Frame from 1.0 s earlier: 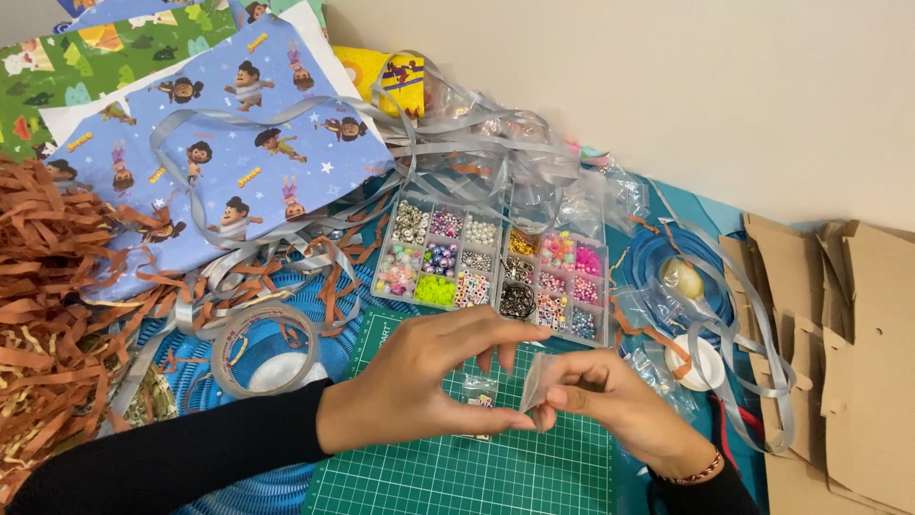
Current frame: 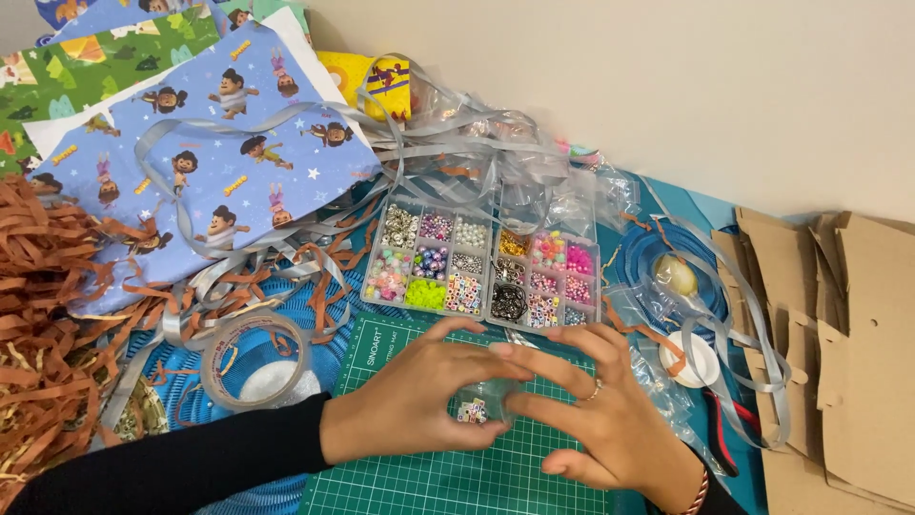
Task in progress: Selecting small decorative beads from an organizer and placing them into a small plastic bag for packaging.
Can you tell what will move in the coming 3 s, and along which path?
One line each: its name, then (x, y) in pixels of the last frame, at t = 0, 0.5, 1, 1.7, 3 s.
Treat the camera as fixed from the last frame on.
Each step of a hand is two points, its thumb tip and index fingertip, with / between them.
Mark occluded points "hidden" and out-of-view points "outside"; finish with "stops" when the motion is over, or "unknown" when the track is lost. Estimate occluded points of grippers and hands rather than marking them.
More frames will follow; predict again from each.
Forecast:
small empty clear plastic bag: (493, 391) (487, 400) (497, 380) (488, 370) (479, 339)
left hand: (509, 428)/(528, 386) (509, 432)/(519, 400) (502, 403)/(511, 368) (493, 390)/(500, 360) (485, 360)/(490, 318)
right hand: (547, 464)/(507, 409) (511, 449)/(496, 418) (528, 404)/(502, 378) (599, 252)/(591, 257) (570, 239)/(572, 230)

